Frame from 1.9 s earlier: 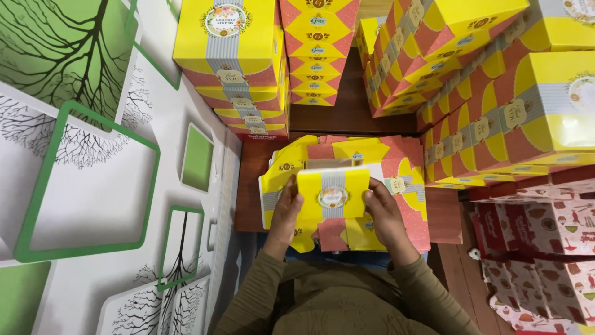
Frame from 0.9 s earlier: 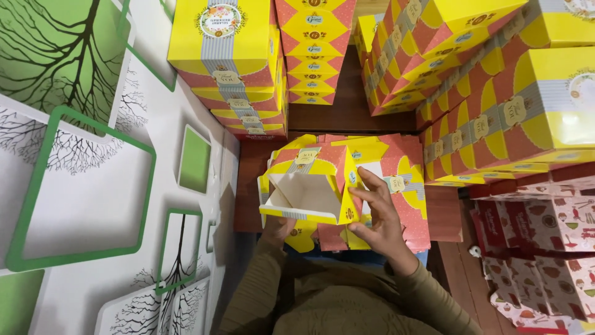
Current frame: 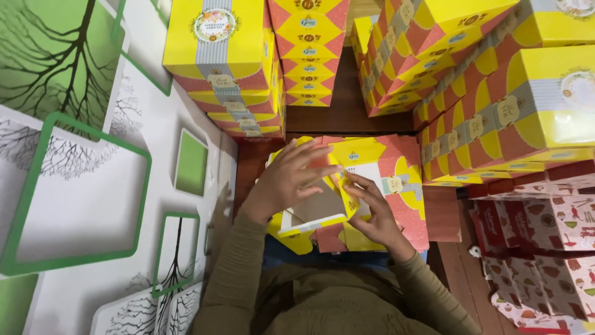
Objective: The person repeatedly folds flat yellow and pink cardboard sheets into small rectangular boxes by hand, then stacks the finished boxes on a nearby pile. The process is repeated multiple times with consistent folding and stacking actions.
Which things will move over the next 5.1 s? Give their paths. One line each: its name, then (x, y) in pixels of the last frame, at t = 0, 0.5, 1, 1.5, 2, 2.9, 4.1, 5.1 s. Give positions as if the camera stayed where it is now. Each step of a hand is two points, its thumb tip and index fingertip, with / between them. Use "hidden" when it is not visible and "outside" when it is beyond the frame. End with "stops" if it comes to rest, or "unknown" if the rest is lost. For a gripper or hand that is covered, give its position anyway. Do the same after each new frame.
yellow and pink cardboard box: (314, 191) (314, 192) (315, 191) (323, 184) (331, 171) (342, 175) (342, 178) (324, 185)
left hand: (321, 191)/(340, 170) (321, 177)/(329, 176) (321, 179)/(327, 179) (264, 179)/(272, 144) (324, 201)/(281, 154) (303, 210)/(300, 158) (323, 180)/(312, 151) (292, 163)/(299, 144)
right hand: (344, 214)/(344, 185) (342, 215)/(340, 191) (343, 212)/(340, 186) (351, 216)/(361, 163) (355, 200)/(369, 160) (378, 200)/(385, 151) (374, 177)/(378, 152) (344, 202)/(358, 173)

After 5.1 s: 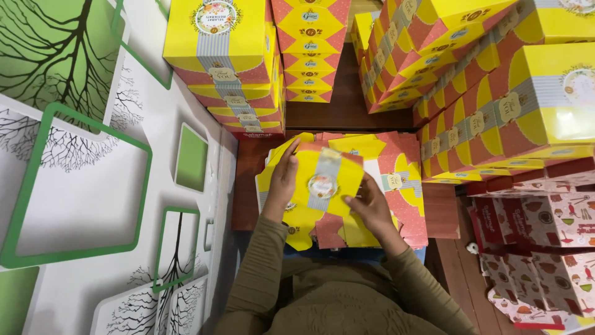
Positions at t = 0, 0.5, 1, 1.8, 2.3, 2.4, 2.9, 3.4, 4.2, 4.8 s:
yellow and pink cardboard box: (324, 181) (353, 149) (344, 118) (311, 102) stops
flat yellow and pink cardboard sheet: (342, 198) (342, 198) (342, 198) (342, 198) (342, 198) (342, 198) (342, 198) (331, 187) (322, 180) (327, 178)
left hand: (293, 160)/(299, 140) (295, 161)/(300, 149) (308, 160)/(301, 145) (315, 150)/(297, 138) (315, 151)/(300, 133) (316, 152)/(304, 136) (283, 171)/(264, 150) (281, 177)/(267, 165) (251, 180)/(251, 182) (245, 190)/(251, 197)
right hand: (344, 199)/(357, 169) (373, 169)/(400, 143) (364, 129)/(390, 99) (328, 98)/(340, 89) (328, 97)/(340, 90) (328, 101)/(336, 90) (360, 167)/(363, 148) (373, 176)/(392, 154) (390, 169)/(425, 140) (405, 204)/(411, 206)

